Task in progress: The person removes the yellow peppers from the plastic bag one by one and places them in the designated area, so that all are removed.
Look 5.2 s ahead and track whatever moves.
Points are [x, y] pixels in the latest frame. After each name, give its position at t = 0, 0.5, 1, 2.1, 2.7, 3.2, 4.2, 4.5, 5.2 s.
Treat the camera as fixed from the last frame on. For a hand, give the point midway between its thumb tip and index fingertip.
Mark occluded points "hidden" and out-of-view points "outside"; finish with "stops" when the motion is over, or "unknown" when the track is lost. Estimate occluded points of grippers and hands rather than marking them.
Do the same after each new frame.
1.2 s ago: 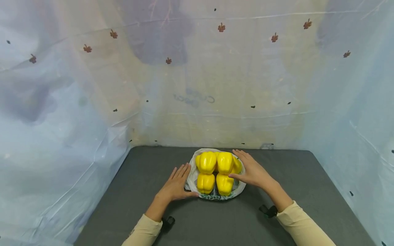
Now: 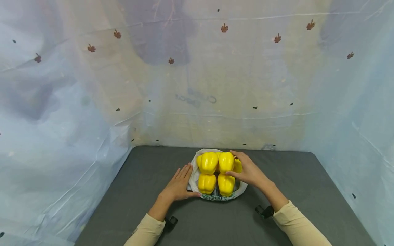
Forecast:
yellow bell pepper: [227, 162] [230, 159] [239, 158] [257, 158] [260, 159] [261, 160] stops
right hand: [226, 163] [231, 160] [240, 159] [258, 158] [260, 159] [260, 160] [260, 159] [257, 157] [242, 158]

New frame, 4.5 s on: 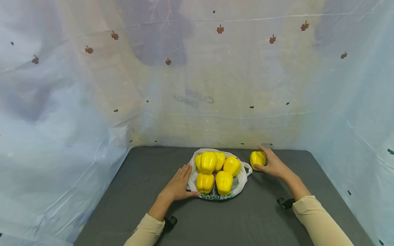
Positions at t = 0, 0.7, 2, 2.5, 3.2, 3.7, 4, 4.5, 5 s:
yellow bell pepper: [208, 163] [208, 163] [208, 163] [208, 163] [209, 162] [210, 161] [214, 160] [222, 158] [231, 158]
right hand: [254, 156] [240, 157] [215, 162] [209, 161] [207, 162] [209, 161] [213, 160] [221, 159] [231, 159]

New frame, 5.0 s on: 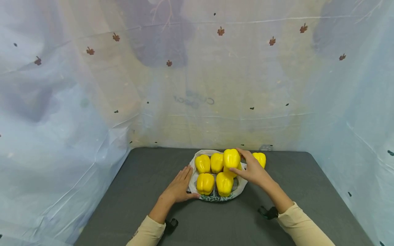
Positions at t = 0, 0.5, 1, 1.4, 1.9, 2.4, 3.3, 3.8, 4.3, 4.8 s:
yellow bell pepper: [231, 159] [242, 158] [252, 158] [260, 158] [268, 158] [273, 158] [276, 160] [276, 162] stops
right hand: [231, 160] [242, 159] [253, 159] [260, 159] [268, 158] [274, 158] [276, 160] [275, 162] stops

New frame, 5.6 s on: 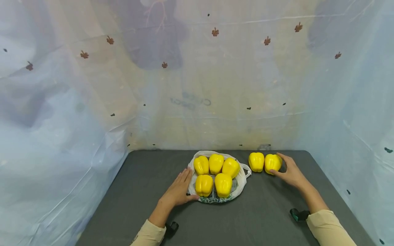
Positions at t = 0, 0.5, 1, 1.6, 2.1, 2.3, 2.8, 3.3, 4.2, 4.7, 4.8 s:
right hand: [271, 163] [268, 164] [261, 167] [252, 173] [242, 178] [238, 179] [229, 182] [226, 183] stops

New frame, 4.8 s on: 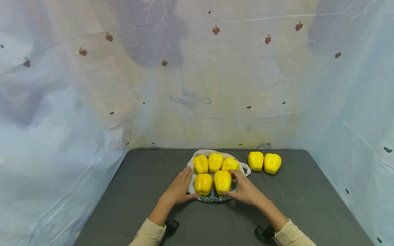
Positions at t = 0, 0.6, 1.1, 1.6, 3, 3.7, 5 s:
yellow bell pepper: [222, 182] [226, 177] [234, 174] [242, 172] [270, 170] [284, 167] [291, 164]
right hand: [223, 182] [227, 178] [234, 174] [242, 172] [272, 171] [285, 167] [293, 165]

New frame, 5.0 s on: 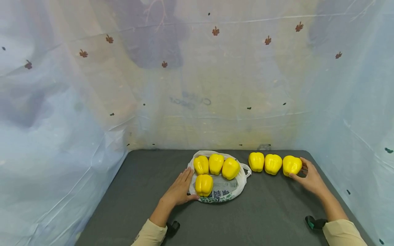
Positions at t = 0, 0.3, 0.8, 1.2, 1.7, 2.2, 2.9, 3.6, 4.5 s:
right hand: [293, 166] [293, 166] [293, 166] [293, 166] [294, 166] [294, 165] [278, 166] [258, 170] [235, 173]

